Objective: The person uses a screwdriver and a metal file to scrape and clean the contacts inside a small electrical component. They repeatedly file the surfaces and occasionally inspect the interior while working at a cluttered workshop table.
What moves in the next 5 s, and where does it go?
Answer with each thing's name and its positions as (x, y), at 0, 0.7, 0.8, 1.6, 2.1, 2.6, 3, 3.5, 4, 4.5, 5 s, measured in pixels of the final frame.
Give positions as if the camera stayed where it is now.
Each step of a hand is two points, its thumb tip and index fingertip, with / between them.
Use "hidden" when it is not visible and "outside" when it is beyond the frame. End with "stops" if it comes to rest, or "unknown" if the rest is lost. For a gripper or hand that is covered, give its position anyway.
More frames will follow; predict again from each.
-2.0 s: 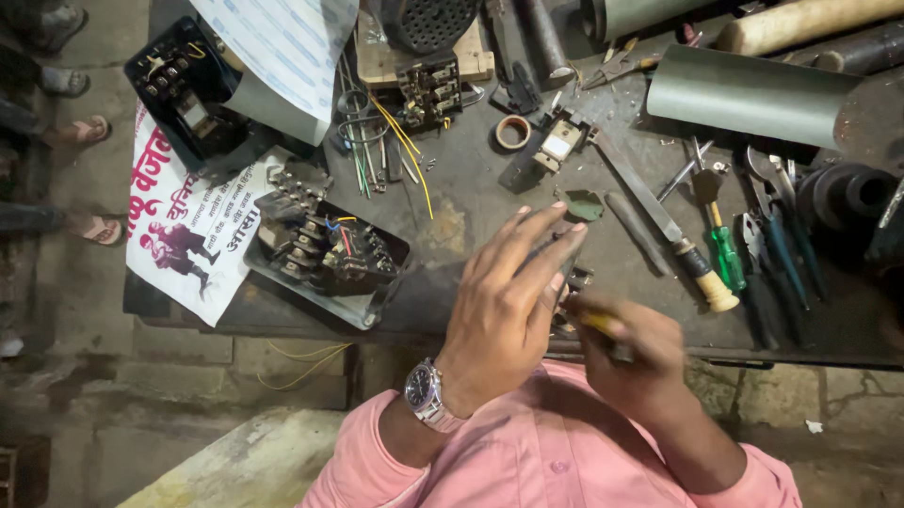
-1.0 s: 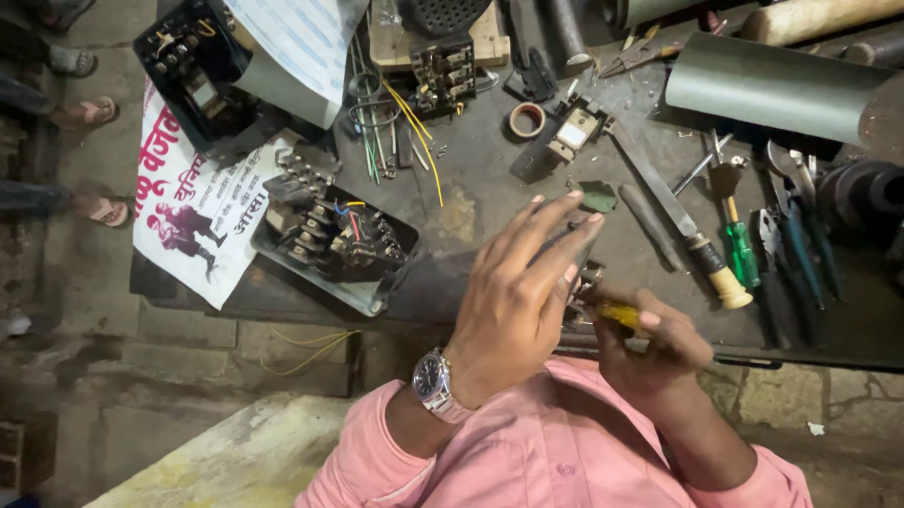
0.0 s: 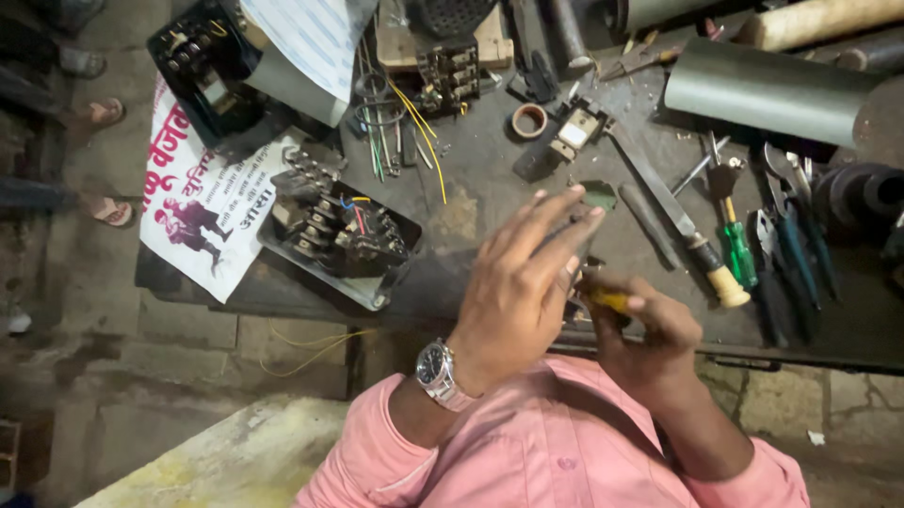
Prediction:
gray metal-cased electrical contactor: (571, 279) (586, 293) (587, 286) (587, 286) (585, 278) (606, 280) (596, 278) (597, 277) (606, 268) (603, 274) (614, 284)
yellow-handled screwdriver: (607, 299) (631, 303) (648, 308) (659, 266) (674, 261) (678, 251) hidden hidden hidden hidden hidden
left hand: (571, 261)/(597, 209) (586, 278)/(608, 224) (588, 276)/(606, 229) (593, 266)/(605, 227) (597, 265)/(597, 213) (618, 273)/(617, 214) (609, 272)/(618, 222) (604, 259)/(629, 203) (605, 247)/(633, 195) (607, 253)/(633, 202) (613, 268)/(644, 209)
right hand: (588, 315)/(640, 309) (601, 306)/(658, 290) (617, 302)/(634, 293) (639, 268)/(656, 249) (678, 275)/(677, 255) (682, 276)/(679, 247) (650, 328)/(637, 292) (619, 310)/(602, 284) (624, 309)/(597, 279) (628, 311)/(603, 283) (632, 328)/(615, 291)

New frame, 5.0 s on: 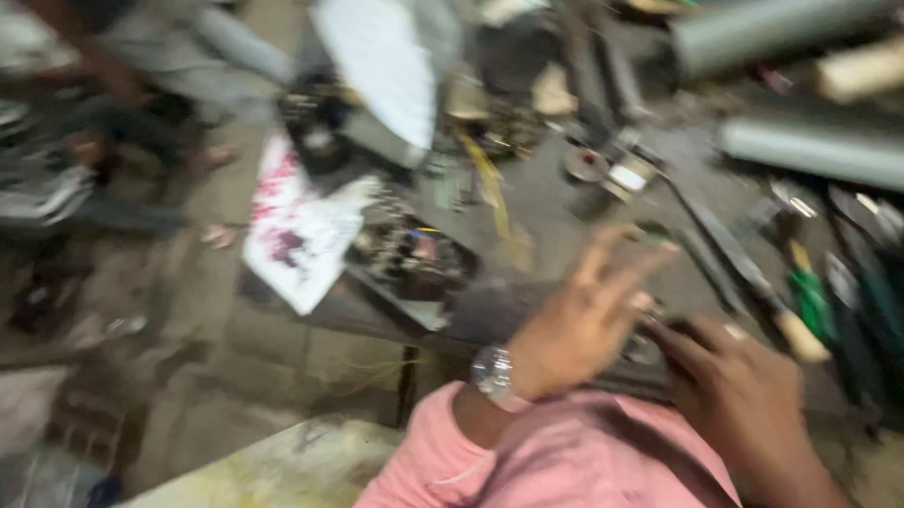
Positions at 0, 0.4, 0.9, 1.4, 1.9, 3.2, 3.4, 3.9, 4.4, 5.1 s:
gray metal-cased electrical contactor: (640, 313) (633, 332) (637, 300) (646, 295) (647, 291) (647, 292) (648, 290) (650, 283) stops
left hand: (641, 299)/(669, 244) (655, 305)/(672, 262) (655, 293)/(665, 250) (659, 291)/(668, 248) (662, 295)/(665, 251) (658, 287)/(662, 243) (657, 289)/(661, 243) (659, 280)/(664, 236) stops
right hand: (667, 367)/(650, 327) (698, 340)/(681, 314) (698, 306)/(683, 289) (702, 290)/(696, 263) (689, 274)/(690, 241) (732, 256)/(746, 226) (755, 241)/(765, 204) (761, 233)/(767, 238) (754, 243)/(749, 241) (711, 269)/(714, 258)

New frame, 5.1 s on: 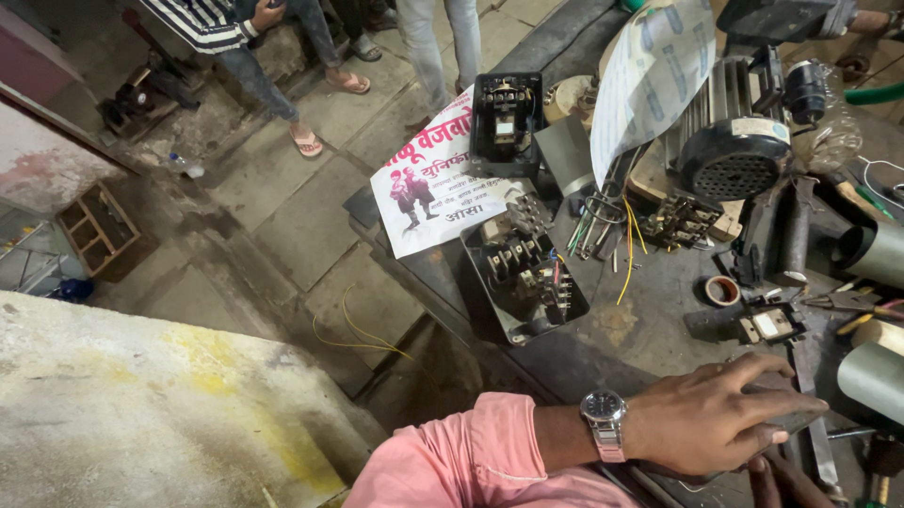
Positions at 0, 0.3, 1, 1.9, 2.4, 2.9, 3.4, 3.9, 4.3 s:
gray metal-cased electrical contactor: (770, 435) (770, 435) (768, 438) (766, 436) (766, 439) (755, 435) (737, 431) (736, 416) (743, 416)
yellow-handled screwdriver: hidden hidden hidden hidden hidden hidden outside (746, 502) (746, 500)
left hand: (781, 443)/(814, 410) (778, 442)/(811, 408) (778, 443)/(810, 412) (772, 443)/(818, 406) (774, 443)/(810, 411) (768, 440)/(805, 406) (758, 429)/(794, 395) (750, 406)/(796, 380) (752, 407)/(799, 377)
right hand: (758, 460)/(763, 452) (763, 463)/(766, 454) (780, 466)/(766, 458) (742, 466)/(747, 446) (755, 479)/(761, 455) (790, 471)/(777, 459) (771, 481)/(777, 481) (710, 458)/(724, 458) (707, 458)/(724, 453)

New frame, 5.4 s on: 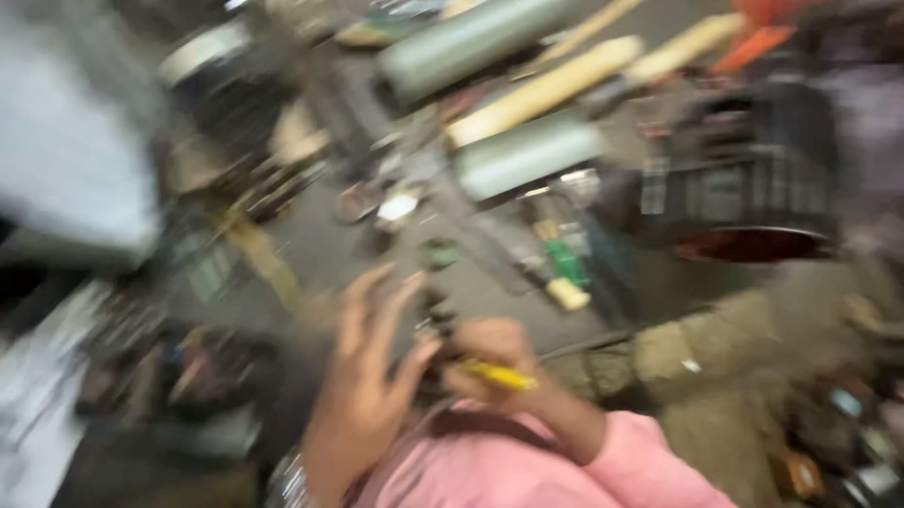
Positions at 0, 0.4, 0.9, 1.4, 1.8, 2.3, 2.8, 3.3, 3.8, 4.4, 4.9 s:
gray metal-cased electrical contactor: (424, 347) (424, 351) (409, 343) (401, 331) (401, 330) (400, 331) (405, 330) (404, 330) (463, 361) (428, 354) (401, 331)
yellow-handled screwdriver: (486, 371) (472, 382) (474, 394) hidden hidden hidden hidden hidden (502, 385) (501, 358) (471, 365)
left hand: (426, 345)/(413, 280) (410, 349)/(399, 295) (392, 337)/(382, 302) (374, 304)/(378, 298) (380, 305)/(378, 292) (388, 314)/(379, 293) (396, 320)/(380, 290) (413, 340)/(385, 296) (470, 361)/(445, 296) (433, 346)/(417, 288) (383, 325)/(396, 264)
right hand: (446, 377)/(443, 358) (437, 391)/(457, 378) (455, 397)/(455, 381) (453, 382)/(443, 366) (455, 385)/(445, 365) (459, 389)/(449, 370) (449, 378)/(442, 369) (447, 376)/(446, 364) (466, 385)/(469, 349) (466, 350)/(467, 332) (428, 357)/(424, 339)

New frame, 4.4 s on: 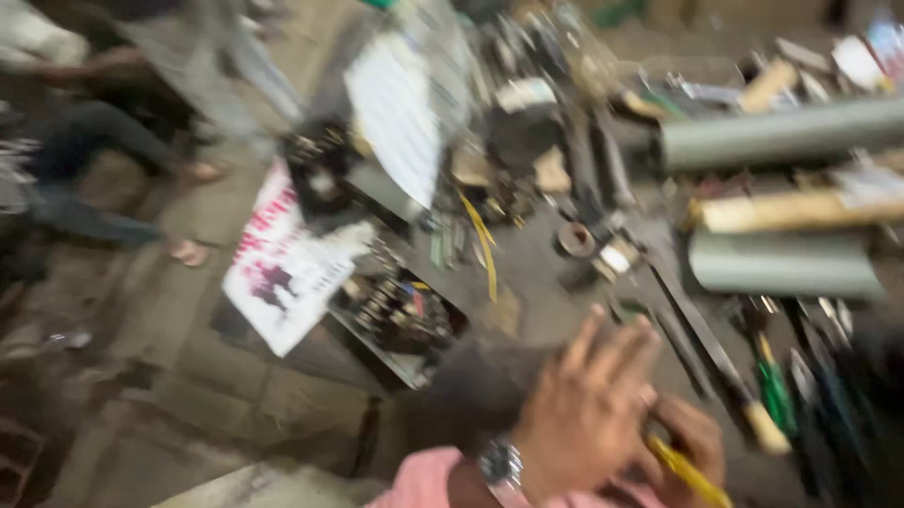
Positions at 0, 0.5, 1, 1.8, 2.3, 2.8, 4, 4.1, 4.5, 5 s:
gray metal-cased electrical contactor: (638, 406) (628, 372) (634, 375) (630, 385) (584, 372) (597, 376) (652, 375) (652, 373) (650, 374) (645, 370)
yellow-handled screwdriver: (672, 460) (677, 419) (680, 426) (732, 454) (722, 460) (721, 466) (709, 417) (708, 418) (698, 420) (692, 417)
left hand: (646, 401)/(654, 344) (611, 359)/(648, 314) (623, 361)/(658, 323) (605, 370)/(635, 344) (561, 367)/(577, 334) (574, 366)/(593, 336) (637, 361)/(673, 321) (636, 362)/(674, 320) (632, 365)/(674, 322) (628, 359)/(665, 319)
right hand: (635, 430)/(644, 414) (618, 410)/(622, 392) (621, 415)/(631, 402) (630, 423)/(641, 414) (638, 435)/(628, 416) (619, 417)/(640, 427) (625, 409)/(637, 399) (623, 409)/(638, 401) (620, 412)/(642, 410) (616, 412)/(635, 407)

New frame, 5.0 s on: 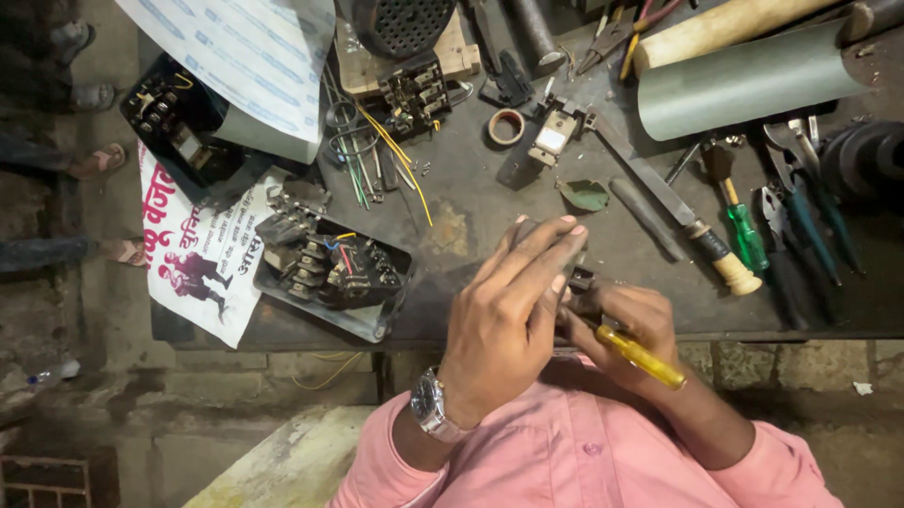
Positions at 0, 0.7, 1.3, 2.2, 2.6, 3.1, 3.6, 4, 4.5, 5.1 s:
gray metal-cased electrical contactor: (568, 294) (554, 284) (550, 273) (529, 335) (556, 343) (570, 303) (573, 272) (566, 271) (569, 289) (554, 283)
yellow-handled screwdriver: (621, 344) (689, 335) (785, 329) (754, 349) (753, 339) (728, 301) (583, 245) stops
metal file with cream handle: (677, 207) (677, 207) (677, 207) (677, 207) (677, 207) (677, 207) (656, 194) (695, 210) (631, 313) (581, 302)
left hand: (550, 283)/(581, 226) (527, 255)/(559, 207) (538, 350)/(526, 279) (531, 388)/(527, 287) (535, 385)/(523, 277) (559, 347)/(545, 244) (566, 289)/(548, 208) (577, 289)/(571, 202) (577, 314)/(606, 232) (551, 324)/(591, 248)
right hand: (566, 320)/(583, 311) (618, 298)/(628, 294) (723, 285)/(728, 275) (704, 317)/(707, 294) (707, 307)/(706, 286) (692, 294)/(699, 240) (670, 200)/(677, 162) (701, 231)/(708, 198) (664, 360)/(635, 294) (611, 353)/(582, 304)

